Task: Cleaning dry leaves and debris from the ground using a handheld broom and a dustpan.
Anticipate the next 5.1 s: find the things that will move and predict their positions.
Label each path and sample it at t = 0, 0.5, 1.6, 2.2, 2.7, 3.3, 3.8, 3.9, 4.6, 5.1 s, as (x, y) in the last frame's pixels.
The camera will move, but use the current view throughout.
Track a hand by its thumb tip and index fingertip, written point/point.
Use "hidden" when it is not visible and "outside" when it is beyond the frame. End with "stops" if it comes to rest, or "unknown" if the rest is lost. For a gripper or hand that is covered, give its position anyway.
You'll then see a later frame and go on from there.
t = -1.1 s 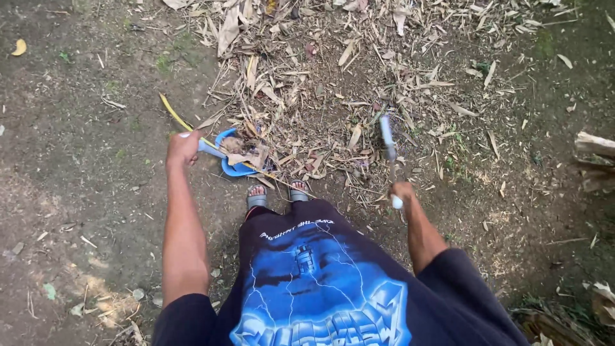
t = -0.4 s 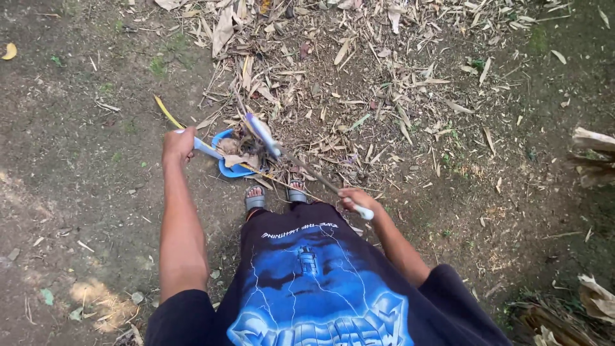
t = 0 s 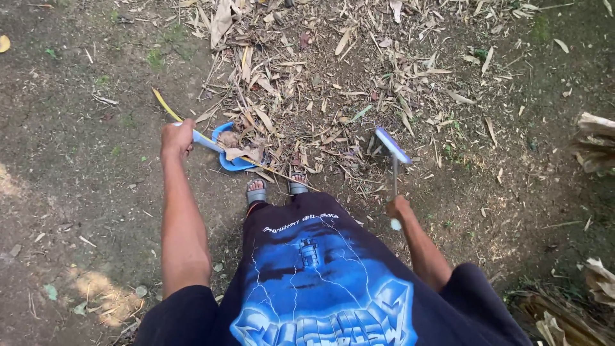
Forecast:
blue long-handled dustpan: (231, 148) (225, 148) (217, 153) (226, 154) (173, 206) outside outside outside outside outside
broom with purple and white head: (395, 168) (296, 153) (261, 161) (262, 165) (224, 176) (163, 292) outside outside outside outside
bunch of dry leaves and stalks: (246, 144) (242, 143) (221, 153) (228, 161) (170, 204) outside outside outside outside outside
left hand: (193, 122)/(194, 132) (192, 120)/(193, 130) (194, 143)/(192, 148) (194, 129)/(187, 139) (107, 252)/(126, 253) outside outside outside outside outside
right hand: (387, 203)/(393, 202) (316, 182)/(320, 183) (289, 184)/(298, 188) (301, 177)/(307, 179) (271, 185)/(270, 177) (208, 268)/(200, 260) (172, 345)/(170, 342) outside outside outside

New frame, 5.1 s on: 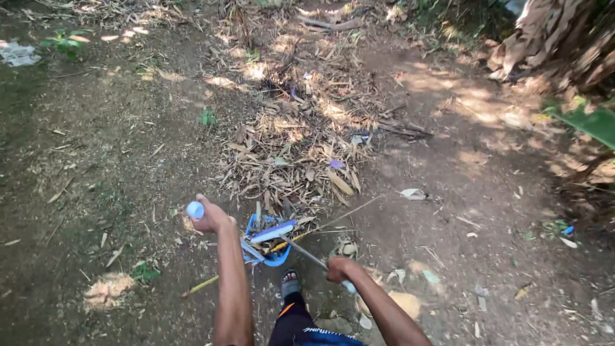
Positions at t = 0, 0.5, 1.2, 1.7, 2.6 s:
blue long-handled dustpan: (266, 242) (245, 153) (266, 96) (270, 91) (265, 65)
broom with purple and white head: (300, 249) (275, 180) (297, 140) (303, 136) (306, 121)
bunch of dry leaves and stalks: (276, 232) (250, 144) (275, 103) (281, 98) (281, 98)
left hand: (199, 197)/(196, 205) (202, 108)/(207, 115) (283, 148)/(283, 135) (285, 127)/(287, 131) (274, 123)/(273, 124)
right hand: (331, 281)/(334, 279) (301, 207)/(301, 205) (306, 154)/(307, 157) (312, 145)/(315, 147) (311, 142)/(310, 144)

